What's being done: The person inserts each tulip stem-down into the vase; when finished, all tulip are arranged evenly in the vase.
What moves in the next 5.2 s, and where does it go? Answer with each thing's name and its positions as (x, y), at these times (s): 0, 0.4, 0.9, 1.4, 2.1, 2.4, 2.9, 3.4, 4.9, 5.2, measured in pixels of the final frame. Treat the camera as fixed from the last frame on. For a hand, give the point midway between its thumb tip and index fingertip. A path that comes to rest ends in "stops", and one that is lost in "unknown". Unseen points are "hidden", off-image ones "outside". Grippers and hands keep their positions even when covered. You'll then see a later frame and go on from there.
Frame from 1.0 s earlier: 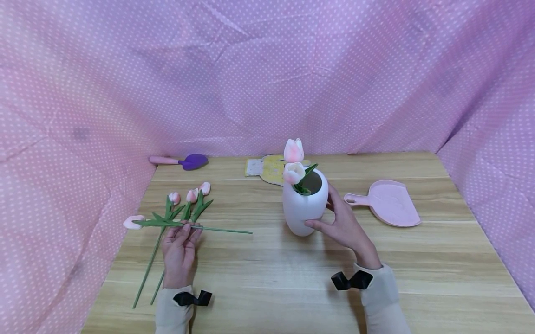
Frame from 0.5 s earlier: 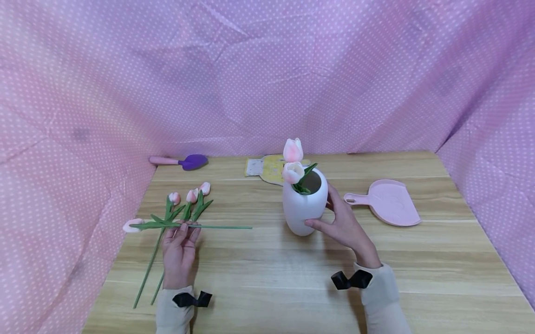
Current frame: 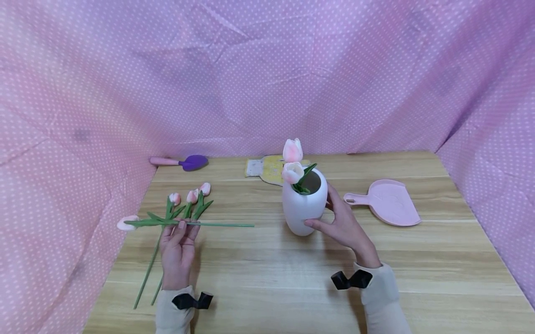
pink artificial tulip: (170, 223) (168, 219) (166, 212) (169, 205) (180, 191) (190, 188) (195, 184) (196, 185) (267, 191) (268, 191)
left hand: (176, 222) (175, 217) (173, 209) (177, 202) (195, 191) (205, 187) (213, 182) (221, 183) (281, 192) (273, 196)

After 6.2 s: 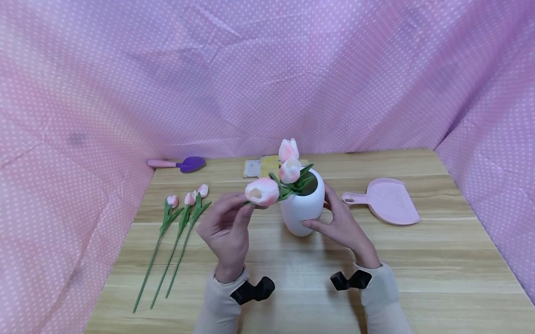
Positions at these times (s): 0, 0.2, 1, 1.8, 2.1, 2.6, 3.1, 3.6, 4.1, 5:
pink artificial tulip: (275, 190) (287, 189) (318, 180) stops
left hand: (247, 202) (266, 198) (282, 197) (209, 195) (198, 202) (180, 211) (180, 218) (184, 225) (187, 231) (194, 237)

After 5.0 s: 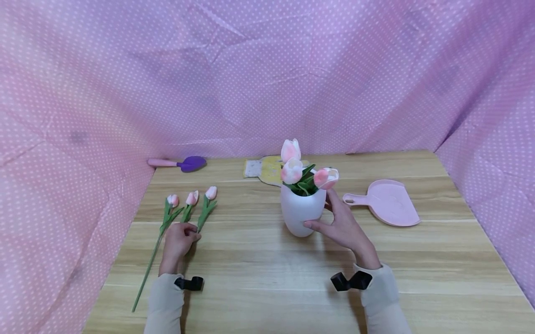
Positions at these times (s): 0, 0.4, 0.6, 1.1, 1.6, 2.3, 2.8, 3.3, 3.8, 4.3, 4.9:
pink artificial tulip: (201, 224) (204, 225) (204, 225) (199, 224) (192, 222) (183, 225) (178, 227) (178, 230) (173, 230) (168, 221) (171, 212)
left hand: (194, 236) (199, 236) (200, 235) (198, 232) (194, 231) (187, 231) (184, 233) (185, 233) (179, 230) (178, 223) (183, 214)

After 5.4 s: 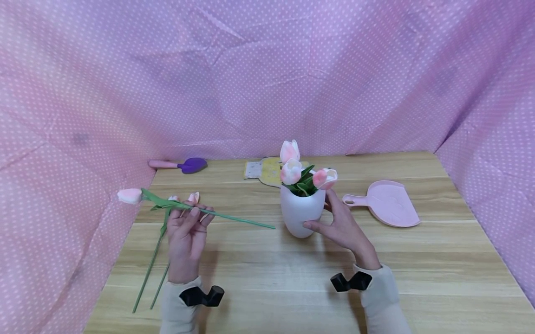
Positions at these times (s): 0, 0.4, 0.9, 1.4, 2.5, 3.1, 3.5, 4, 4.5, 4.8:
pink artificial tulip: (180, 205) (187, 199) (196, 192) (208, 183) (196, 188) (197, 193) (204, 196) (223, 193) (242, 197) (242, 197)
left hand: (190, 207) (198, 201) (210, 193) (223, 184) (226, 184) (236, 186) (252, 188) (269, 188) (284, 193) (269, 196)

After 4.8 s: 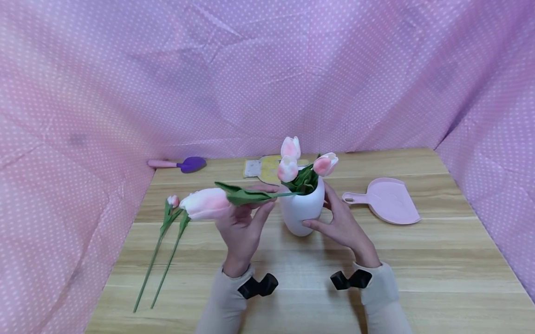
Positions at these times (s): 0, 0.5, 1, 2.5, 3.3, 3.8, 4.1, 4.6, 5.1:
pink artificial tulip: (240, 197) (236, 195) (249, 199) (296, 182) (309, 185) stops
left hand: (267, 195) (221, 188) (227, 196) (289, 196) (233, 197) (182, 196) (174, 203) (177, 224) (176, 233)

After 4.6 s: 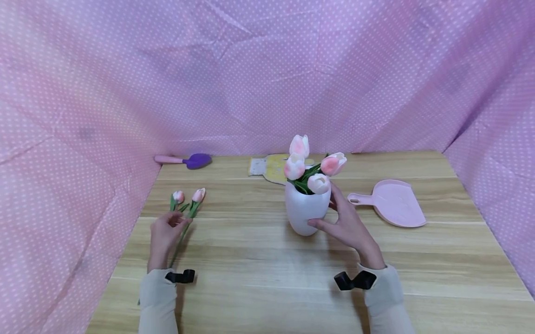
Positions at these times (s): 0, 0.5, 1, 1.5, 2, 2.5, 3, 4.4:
pink artificial tulip: (191, 216) (191, 216) (190, 220) (191, 223) (188, 221) (180, 216) (174, 217) (164, 203)
left hand: (182, 220) (181, 229) (183, 232) (188, 230) (187, 227) (179, 220) (174, 221) (164, 201)

